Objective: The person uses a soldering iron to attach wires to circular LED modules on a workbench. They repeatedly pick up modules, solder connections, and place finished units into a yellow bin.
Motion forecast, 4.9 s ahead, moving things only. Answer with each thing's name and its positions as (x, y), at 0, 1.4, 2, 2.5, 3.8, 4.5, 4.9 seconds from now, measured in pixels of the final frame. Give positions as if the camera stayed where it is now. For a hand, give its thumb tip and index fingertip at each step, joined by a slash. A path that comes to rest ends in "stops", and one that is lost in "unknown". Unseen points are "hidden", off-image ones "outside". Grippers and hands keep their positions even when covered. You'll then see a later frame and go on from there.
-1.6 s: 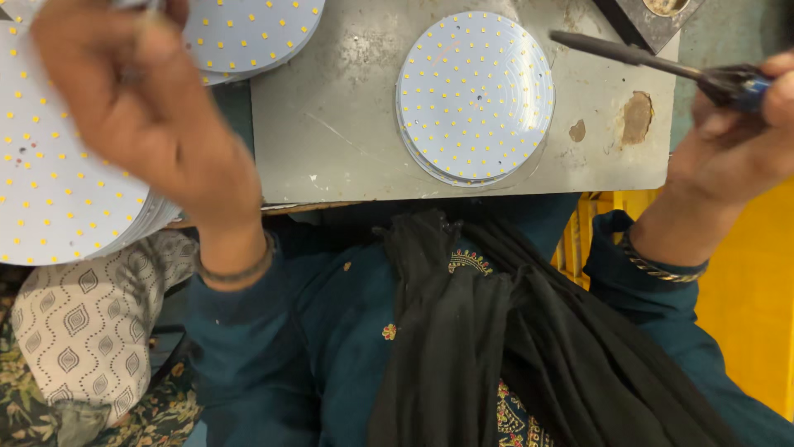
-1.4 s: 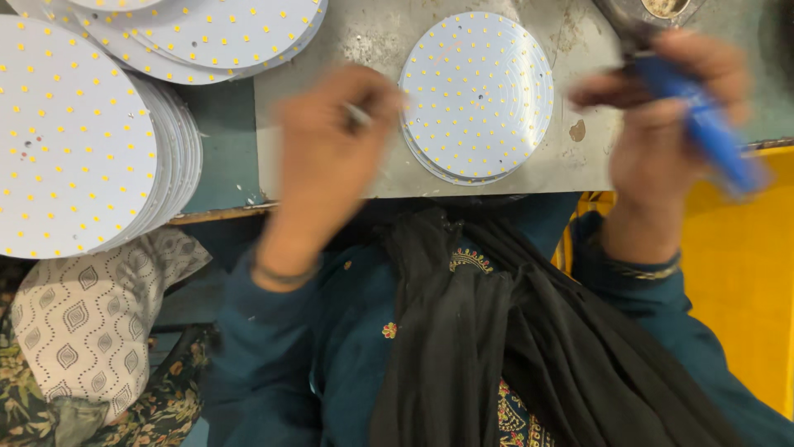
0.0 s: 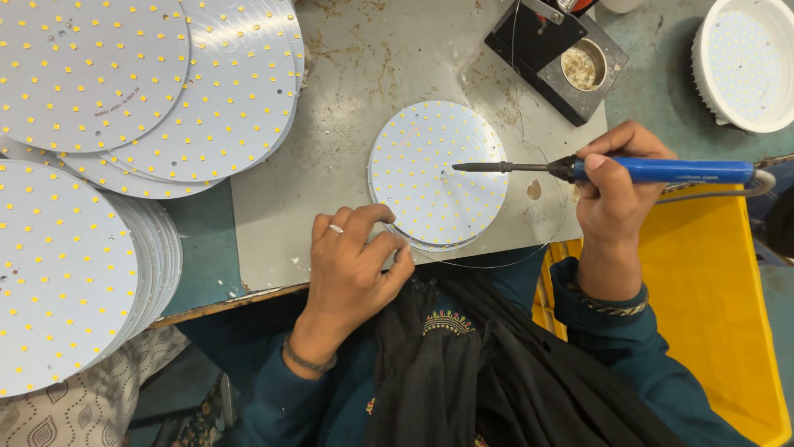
blue soldering iron: (602, 169) (585, 181) (589, 177) (631, 164) (617, 109) (588, 182) (581, 182)
thin solder wire: (478, 266) (479, 270) (480, 280) (471, 272) hidden (478, 254) (478, 249)
round white LED board: (439, 173) (439, 173) (439, 173) (401, 198) (326, 70) (138, 58) (138, 58)
left hand: (404, 248)/(396, 248) (406, 233)/(396, 237) (413, 254)/(406, 255) (372, 283)/(367, 274) (321, 246)/(317, 237) (418, 218)/(414, 218) (417, 220)/(410, 220)
right hand: (604, 158)/(590, 164) (580, 174)/(575, 171) (585, 168)/(581, 166) (649, 151)/(634, 159) (656, 153)/(642, 155) (578, 172)/(571, 176) (569, 176)/(563, 176)

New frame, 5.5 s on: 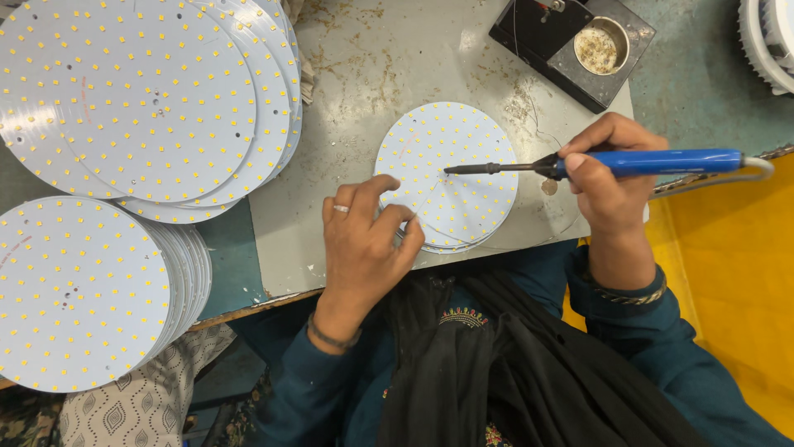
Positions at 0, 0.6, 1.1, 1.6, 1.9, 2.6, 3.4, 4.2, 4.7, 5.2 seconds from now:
blue soldering iron: (592, 164) (588, 165) (590, 168) (622, 161) (589, 174) (542, 189) (649, 144) (578, 168) (594, 170) (582, 177)
thin solder wire: (481, 245) (480, 248) (480, 250) (471, 279) (474, 292) (466, 293) hidden (489, 268) stops
round white LED board: (447, 174) (447, 174) (447, 174) (399, 222) (384, 216) (377, 216) (152, 87) (170, 107) stops
left hand: (412, 219)/(406, 220) (416, 218)/(408, 218) (423, 207)/(416, 207) (386, 296)/(377, 299) (388, 303)/(387, 304) (387, 301)/(383, 304) (261, 183)/(258, 181) (425, 194)/(417, 191) (428, 200)/(421, 196) (433, 193)/(426, 195)
right hand: (578, 159)/(573, 158) (576, 161)/(569, 163) (577, 163)/(572, 162) (635, 148)/(620, 155) (588, 169)/(579, 167) (538, 179)/(535, 178) (694, 138)/(674, 147) (565, 160)/(561, 157) (585, 163)/(579, 164) (568, 171)/(564, 171)

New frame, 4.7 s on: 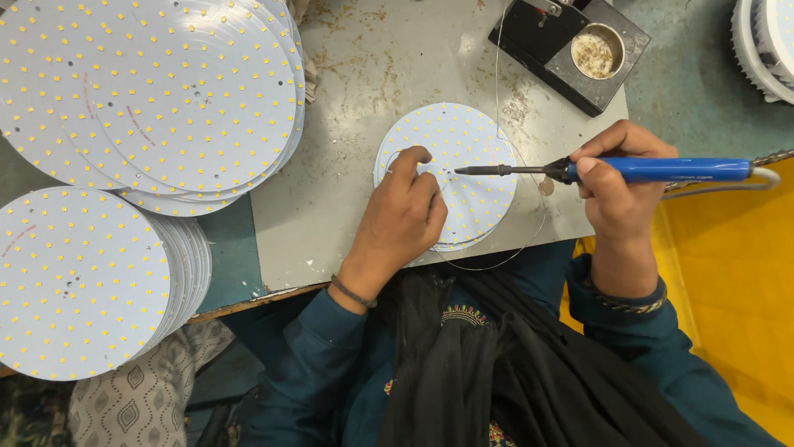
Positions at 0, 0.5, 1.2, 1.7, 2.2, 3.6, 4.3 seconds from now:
blue soldering iron: (598, 170) (586, 177) (638, 159) (504, 202) (545, 158) (576, 158) (595, 168)
thin solder wire: (499, 264) (498, 266) (469, 296) (501, 270) (477, 265) stops
round white LED board: (447, 174) (447, 174) (373, 226) stops
left hand: (436, 196)/(430, 192) (441, 190)/(434, 191) (373, 293)/(366, 290) (471, 237)/(466, 235) (413, 227)/(404, 231) (397, 222)/(390, 227) (400, 226)/(392, 231)
right hand: (590, 162)/(583, 164) (573, 170)/(569, 171) (654, 150)/(640, 153) (492, 245)/(500, 212) (516, 176)/(527, 157) (570, 146)/(569, 149) (591, 159)/(582, 165)

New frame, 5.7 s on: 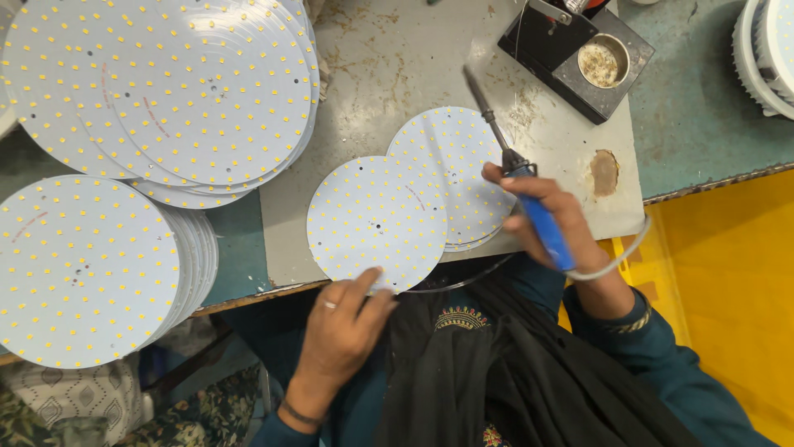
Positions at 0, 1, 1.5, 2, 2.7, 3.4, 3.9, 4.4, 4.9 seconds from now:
blue soldering iron: (524, 180) (567, 186) (585, 168) (700, 149) (636, 202) (583, 245) (575, 173) (557, 125) (606, 156)
thin solder wire: (465, 282) (476, 277) (481, 275) (504, 275) (529, 276) (526, 340) (488, 215) (463, 237) (461, 229)
round white LED board: (377, 225) (183, 121) (183, 121) (183, 121) hidden hidden hidden hidden hidden
round white LED board: (452, 175) (459, 184) (456, 172) (232, 87) (205, 110) stops
left hand: (387, 300)/(384, 284) (383, 230)/(403, 198) (412, 226)/(408, 229) (286, 182)/(281, 198) (515, 306)/(503, 292) (477, 369)/(487, 350) (461, 232)/(449, 193) (410, 190)/(403, 188) (401, 190)/(392, 189)
right hand: (500, 225)/(505, 183) (514, 239)/(551, 214) (509, 224)/(571, 189) (586, 198)/(686, 166) (527, 194)/(517, 173) (547, 291)/(578, 252) (543, 224)/(562, 192) (522, 164)/(537, 132) (616, 146)/(602, 149)

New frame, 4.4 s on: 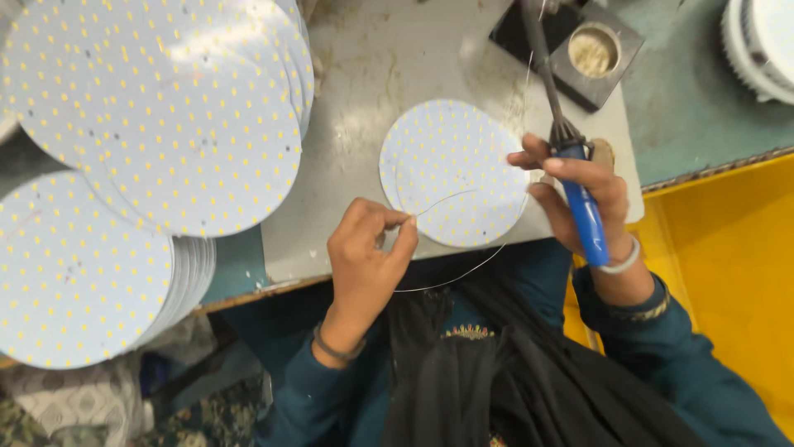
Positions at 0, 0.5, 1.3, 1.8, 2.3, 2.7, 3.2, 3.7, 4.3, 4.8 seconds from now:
blue soldering iron: (571, 155) (623, 185) (606, 187) (618, 192) (614, 192) (635, 191) (691, 191) (618, 169) (578, 169) (592, 175)
thin solder wire: (469, 272) (466, 261) (479, 261) (481, 261) (481, 260) (478, 275) (468, 293) (489, 229) stops
round white LED board: (462, 178) (462, 178) (462, 178) (462, 178) (462, 178) (462, 178) (422, 229) (377, 67) stops
left hand: (412, 221)/(404, 219) (403, 218)/(393, 218) (422, 207)/(416, 206) (431, 211)/(423, 210) (435, 211)/(426, 209) (441, 245)/(436, 229) (376, 287)/(373, 284) (422, 187)/(415, 186) (418, 192)/(411, 191) (427, 193)/(422, 192)
right hand: (531, 192)/(550, 164) (634, 177)/(618, 176) (609, 176)/(598, 177) (621, 181)/(608, 184) (617, 181)/(604, 184) (656, 180)/(652, 174) (743, 189)/(714, 190) (634, 157)/(616, 164) (572, 157)/(562, 161) (590, 164)/(578, 167)

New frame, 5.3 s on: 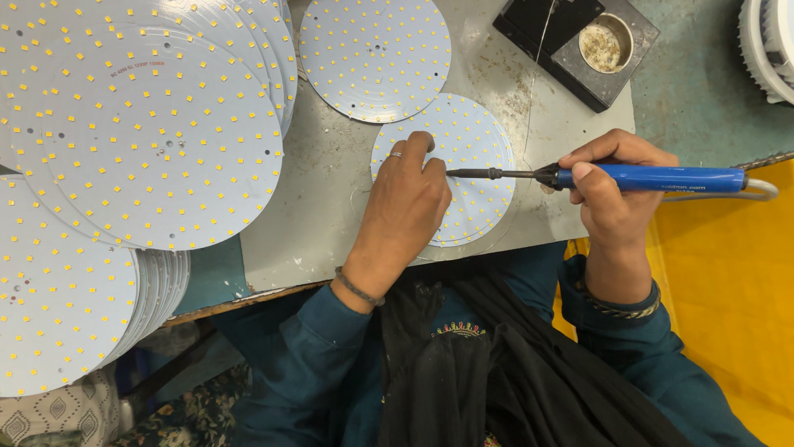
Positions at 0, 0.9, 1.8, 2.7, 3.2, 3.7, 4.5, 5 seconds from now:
blue soldering iron: (591, 176) (676, 190) (541, 199) (600, 177) (585, 178) (601, 188) (605, 185) (585, 181)
thin solder wire: (486, 226) (391, 282) (456, 268) (448, 205) (456, 204) stops
round white LED board: (442, 168) (394, 197) (309, 217) stops
left hand: (438, 180)/(431, 178) (358, 249)/(347, 235) (440, 231)/(439, 229) (424, 200)/(416, 208) (425, 200)/(416, 209) (436, 209)/(426, 214) (433, 206)/(426, 204) (427, 216)/(419, 212)
right hand: (590, 168)/(575, 168) (706, 185)/(681, 175) (505, 212)/(527, 204) (598, 174)/(588, 172) (575, 171)/(570, 171) (593, 184)/(587, 180) (594, 182)/(587, 179) (574, 176)/(570, 174)

